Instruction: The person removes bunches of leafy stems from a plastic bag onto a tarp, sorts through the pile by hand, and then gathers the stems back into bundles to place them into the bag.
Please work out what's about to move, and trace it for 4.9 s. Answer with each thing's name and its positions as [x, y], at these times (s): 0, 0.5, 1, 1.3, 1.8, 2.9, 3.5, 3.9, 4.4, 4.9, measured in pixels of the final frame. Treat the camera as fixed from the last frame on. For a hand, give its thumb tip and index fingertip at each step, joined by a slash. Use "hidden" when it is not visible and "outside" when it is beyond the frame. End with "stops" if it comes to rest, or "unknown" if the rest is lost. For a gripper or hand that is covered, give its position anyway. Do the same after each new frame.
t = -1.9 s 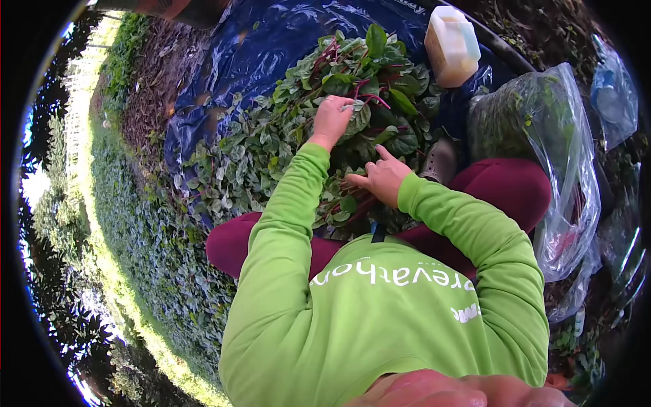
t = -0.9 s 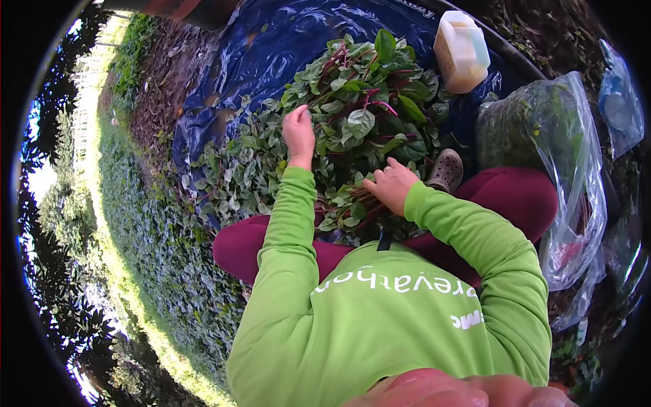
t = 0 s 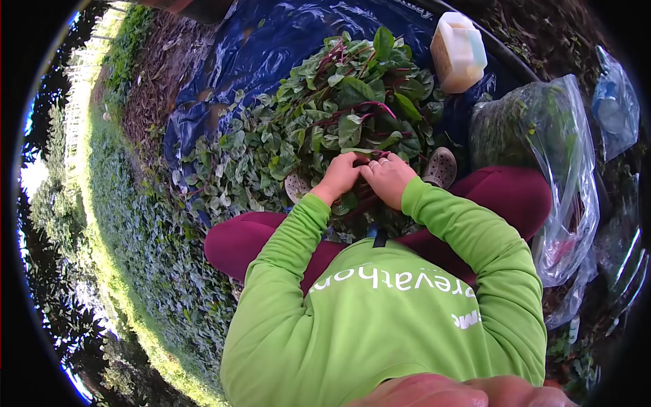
bunch of red-stemmed leafy greens: [361, 198] [361, 200] [359, 192] [361, 192] [348, 211] [353, 224] [343, 218] [346, 211] [353, 215] [349, 216]
left hand: [365, 168]/[366, 162] [381, 204]/[364, 153] [370, 167]/[365, 124] [367, 106]/[368, 100] [350, 188]/[357, 182] [362, 173]/[364, 166] [326, 180]/[331, 175] [329, 164]/[330, 161] [361, 189]/[360, 183] [345, 180]/[341, 178]
right hand: [375, 181]/[371, 172] [383, 188]/[377, 173] [385, 182]/[382, 174] [382, 181]/[377, 174] [370, 197]/[367, 187] [370, 219]/[369, 216] [364, 204]/[363, 196] [367, 200]/[366, 195] stops

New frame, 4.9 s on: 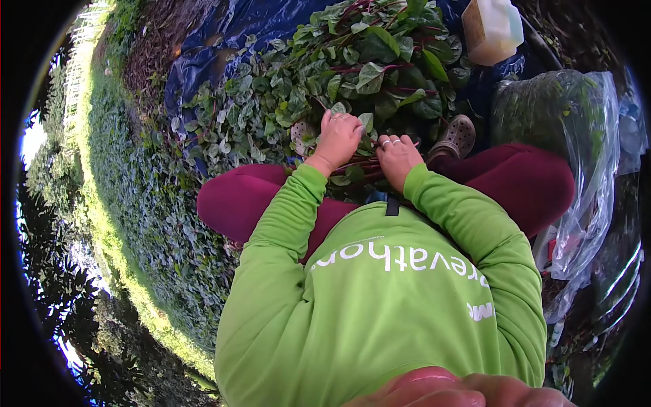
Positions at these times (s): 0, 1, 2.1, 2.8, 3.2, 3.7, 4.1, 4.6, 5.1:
bunch of red-stemmed leafy greens: [361, 169] [363, 169] [362, 169] [366, 161] [363, 153] [354, 164] [368, 162] [355, 157] [353, 156]
left hand: [361, 130]/[357, 127] [364, 149]/[363, 146] [378, 140]/[382, 145] [391, 70]/[388, 61] [367, 110]/[369, 106] [321, 103]/[325, 96] [371, 90]/[371, 85] [344, 102]/[348, 102] [328, 126]/[338, 126]
right hand: [385, 159]/[384, 153] [385, 159]/[383, 154] [377, 166]/[373, 153] [384, 156]/[385, 153] [381, 137]/[380, 125] [378, 157]/[377, 150] [387, 152]/[387, 148] [381, 151]/[379, 144] [387, 143]/[384, 134]

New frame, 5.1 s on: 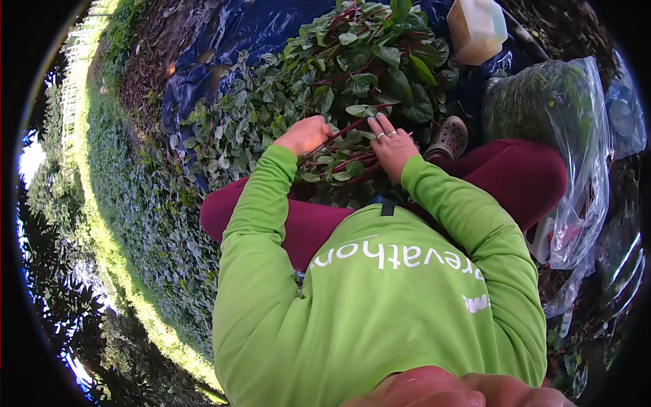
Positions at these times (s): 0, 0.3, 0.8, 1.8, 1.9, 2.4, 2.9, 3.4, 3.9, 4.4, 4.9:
bunch of red-stemmed leafy greens: [348, 165] [346, 168] [347, 160] [348, 160] [344, 166] [360, 169] [367, 155] hidden hidden [581, 141] [561, 156]
large clear plastic bag of greens: [555, 136] [555, 136] [555, 136] [555, 136] [555, 136] [555, 136] [555, 136] [555, 136] [531, 190] [558, 150] [546, 139]
left hand: [322, 137]/[332, 137] [325, 138]/[333, 137] [305, 124]/[302, 118] [288, 104]/[274, 96] [346, 115]/[333, 124] [372, 127]/[380, 121] [373, 175]/[364, 118] [536, 110]/[533, 89] [559, 85]/[552, 63] [599, 46]/[587, 49] [501, 74]/[497, 77]
right hand: [380, 150]/[377, 141] [373, 158]/[368, 149] [378, 155]/[378, 149] [375, 159]/[372, 149] [370, 162]/[366, 150] [369, 167]/[368, 160] [383, 149]/[375, 136] unknown

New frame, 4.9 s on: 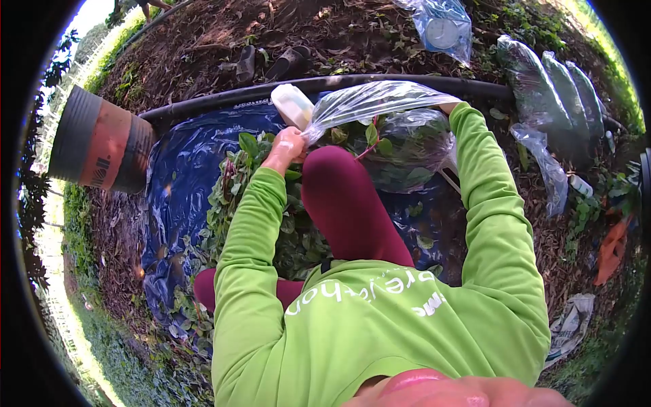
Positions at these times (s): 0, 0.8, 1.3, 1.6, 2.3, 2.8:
bunch of red-stemmed leafy greens: [374, 130] [354, 108] hidden hidden hidden hidden
large clear plastic bag of greens: [392, 127] [385, 124] [393, 116] [403, 118] stops
bunch of red-stemmed leafy greens: hidden hidden [246, 174] [246, 174] [251, 178] [219, 165]
left hand: [305, 135]/[307, 139] [283, 86]/[292, 85] [245, 195]/[247, 190] [254, 208]/[254, 201] [233, 188]/[231, 184] [195, 172]/[190, 164]
right hand: [427, 110]/[426, 103] [439, 108]/[442, 95] [439, 120]/[431, 91] [283, 169]/[269, 152] [286, 198]/[284, 198] [288, 199]/[288, 198]

